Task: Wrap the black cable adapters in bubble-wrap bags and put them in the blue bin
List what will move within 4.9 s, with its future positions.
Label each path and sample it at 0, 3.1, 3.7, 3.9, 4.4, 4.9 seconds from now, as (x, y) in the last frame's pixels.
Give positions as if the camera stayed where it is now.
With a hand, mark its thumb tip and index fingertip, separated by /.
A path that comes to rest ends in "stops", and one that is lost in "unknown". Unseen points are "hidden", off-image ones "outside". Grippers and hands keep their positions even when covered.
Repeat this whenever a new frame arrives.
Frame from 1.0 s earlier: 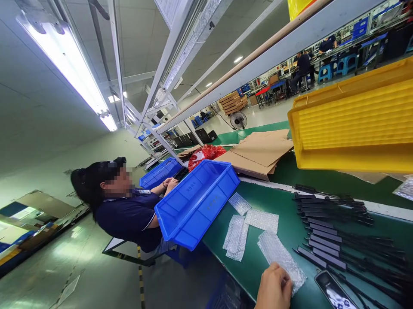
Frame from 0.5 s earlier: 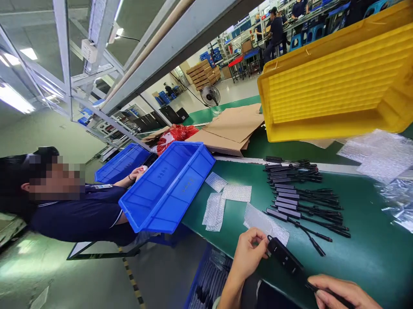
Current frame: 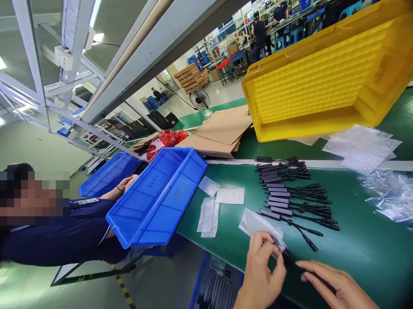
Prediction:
black cable adapter: (272, 215) hidden hidden hidden (294, 247) (303, 257)
right hand: (304, 276)/(293, 264) outside outside outside (354, 248)/(336, 247) (326, 254)/(303, 244)

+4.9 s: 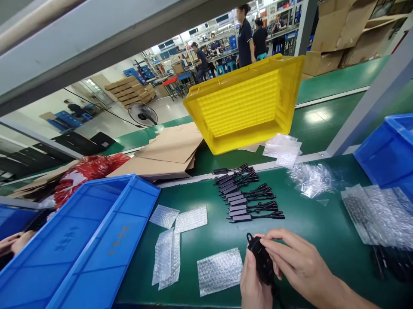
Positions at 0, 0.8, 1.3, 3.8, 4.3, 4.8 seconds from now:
black cable adapter: (261, 260) (270, 260) (273, 260) (251, 258) (294, 263) (359, 240)
bubble-wrap bag: (220, 271) (220, 271) (220, 271) (228, 248) (291, 259) (370, 240)
bunch of bubble-wrapped adapters: (381, 218) (381, 218) (381, 218) (381, 218) (381, 218) (403, 213)
left hand: (249, 249)/(263, 239) (260, 252)/(271, 241) (261, 251)/(267, 235) (241, 271)/(245, 268) (273, 260)/(278, 234) (340, 224)/(336, 225)
right hand: (275, 249)/(258, 248) (279, 239)/(273, 248) (281, 239)/(277, 247) (272, 275)/(262, 271) (311, 267)/(286, 254) (399, 225)/(403, 211)

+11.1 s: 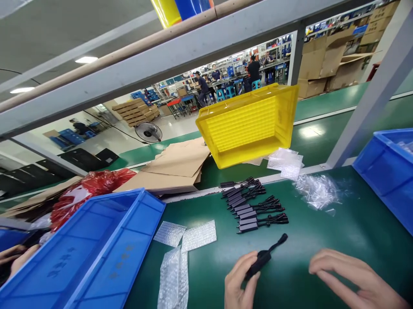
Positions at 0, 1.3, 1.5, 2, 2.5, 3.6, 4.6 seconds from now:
black cable adapter: (259, 263) (276, 295) (277, 296) (278, 295) (276, 292) (279, 295) (277, 288)
left hand: (257, 271)/(257, 259) (261, 276)/(276, 263) (261, 277)/(275, 263) (262, 280)/(276, 263) (260, 277)/(273, 261) (262, 283)/(274, 261) (260, 279)/(266, 252)
right hand: (320, 277)/(315, 279) (293, 286)/(272, 276) (291, 294)/(270, 279) (292, 291)/(274, 274) (296, 301)/(282, 303) (295, 286)/(277, 278) (305, 272)/(304, 283)

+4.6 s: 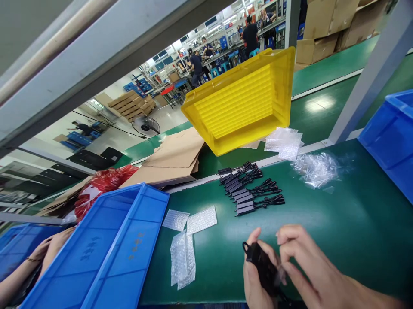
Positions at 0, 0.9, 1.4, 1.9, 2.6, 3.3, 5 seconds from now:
black cable adapter: (263, 268) (259, 239) hidden hidden (269, 240) (269, 245) hidden
bubble-wrap bag: (201, 220) (201, 220) (206, 222) (228, 243) (245, 248) (238, 257) hidden
left hand: (246, 261)/(256, 235) (237, 228)/(246, 213) (211, 227)/(211, 232) (209, 239)/(208, 243) (246, 252)/(249, 254) (251, 246)/(254, 252) (208, 236)/(202, 230)
right hand: (289, 254)/(286, 264) (276, 257)/(275, 277) unknown

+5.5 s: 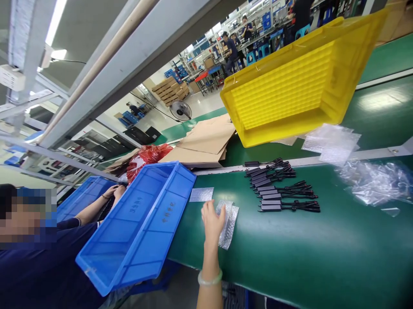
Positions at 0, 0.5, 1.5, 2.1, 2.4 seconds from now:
black cable adapter: (271, 208) (271, 208) (253, 233) (298, 266) (302, 269)
small stack of bubble-wrap bags: (226, 224) (241, 235) (262, 252) stops
bubble-wrap bag: (201, 195) (227, 204) (243, 213) stops
left hand: (222, 206)/(217, 201) (234, 215)/(235, 216) (258, 235)/(257, 222) (299, 283)/(296, 249) (309, 288)/(303, 248)

